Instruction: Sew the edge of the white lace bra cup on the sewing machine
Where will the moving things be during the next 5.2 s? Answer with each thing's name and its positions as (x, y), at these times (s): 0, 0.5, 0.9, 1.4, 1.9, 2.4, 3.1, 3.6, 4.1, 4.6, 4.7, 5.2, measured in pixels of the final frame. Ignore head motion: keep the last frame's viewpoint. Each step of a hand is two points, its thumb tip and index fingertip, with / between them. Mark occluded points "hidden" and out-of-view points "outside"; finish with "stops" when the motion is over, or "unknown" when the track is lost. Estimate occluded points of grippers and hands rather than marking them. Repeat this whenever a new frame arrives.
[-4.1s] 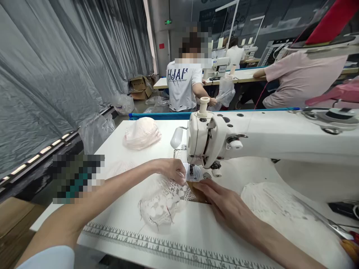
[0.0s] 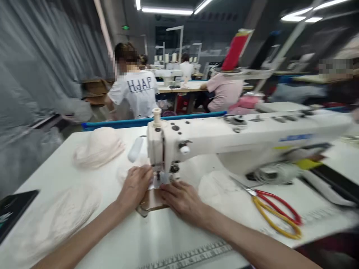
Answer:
white lace bra cup: (132, 173) (175, 189) (222, 206) (219, 191) (230, 196) stops
white lace bra cup: (220, 191) (232, 200) (279, 184) (162, 250) (160, 266) outside outside (168, 230) (165, 216) (163, 197) stops
right hand: (164, 203)/(162, 200) (224, 204)/(223, 204) (278, 174)/(272, 177) (215, 217)/(209, 195) (161, 218)/(166, 219) (169, 244)/(175, 249) (176, 266)/outside (167, 188)/(170, 193) (169, 197)/(168, 193) (166, 188)/(167, 178) (167, 188)/(167, 178) (164, 237)/(163, 209)

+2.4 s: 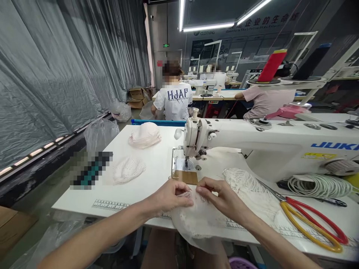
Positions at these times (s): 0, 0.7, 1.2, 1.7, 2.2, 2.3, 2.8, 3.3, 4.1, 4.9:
white lace bra cup: (197, 220) (206, 249) (193, 194) (192, 185) (190, 175) (189, 174) (191, 171) stops
left hand: (197, 203)/(193, 202) (189, 219)/(187, 215) (181, 178)/(186, 180) (182, 171)/(186, 175) (180, 162)/(183, 167) (181, 163)/(185, 165) (185, 176)/(185, 181) (191, 171)/(187, 176) (187, 180)/(188, 184) (186, 181)/(188, 184)
right hand: (197, 188)/(199, 197) (200, 200)/(208, 212) (192, 171)/(194, 175) (195, 175)/(193, 174) (192, 170)/(193, 165) (193, 171)/(193, 165) (189, 197)/(189, 183) (198, 172)/(196, 177) (198, 185)/(193, 190) (196, 188)/(192, 193)

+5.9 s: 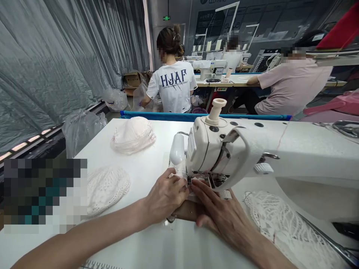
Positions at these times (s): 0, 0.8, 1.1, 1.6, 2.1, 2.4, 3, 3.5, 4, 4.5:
white lace bra cup: (188, 183) (185, 178) (185, 173) (174, 188) (154, 232) (156, 244) (157, 240) (158, 238) (167, 229) (166, 186)
left hand: (185, 189)/(188, 190) (183, 193)/(185, 198) (184, 188)/(187, 190) (167, 207)/(170, 215) (157, 267)/(165, 263) (185, 218)/(199, 212) (180, 197)/(177, 200) (181, 198)/(178, 200) (179, 199)/(182, 196) (176, 180)/(183, 183)
right hand: (193, 219)/(192, 187) (196, 233)/(194, 199) (196, 220)/(195, 192) (188, 233)/(190, 204) (202, 244)/(189, 243) (206, 242)/(193, 240) (204, 223)/(193, 224) (202, 223)/(192, 222) (204, 223)/(193, 224) (191, 216)/(187, 202)

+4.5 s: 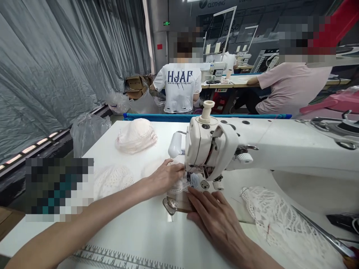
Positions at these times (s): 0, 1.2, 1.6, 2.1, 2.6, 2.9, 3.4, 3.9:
white lace bra cup: (167, 182) (165, 170) (163, 167) (164, 171) (155, 188) (154, 251) outside outside
left hand: (176, 176)/(183, 179) (185, 195)/(191, 192) (182, 190)/(189, 186) (174, 192)/(185, 188) (149, 209)/(149, 212) outside unknown
right hand: (190, 207)/(187, 195) (193, 210)/(188, 196) (193, 209)/(188, 195) (195, 207)/(190, 201) (160, 211)/(161, 210) outside unknown

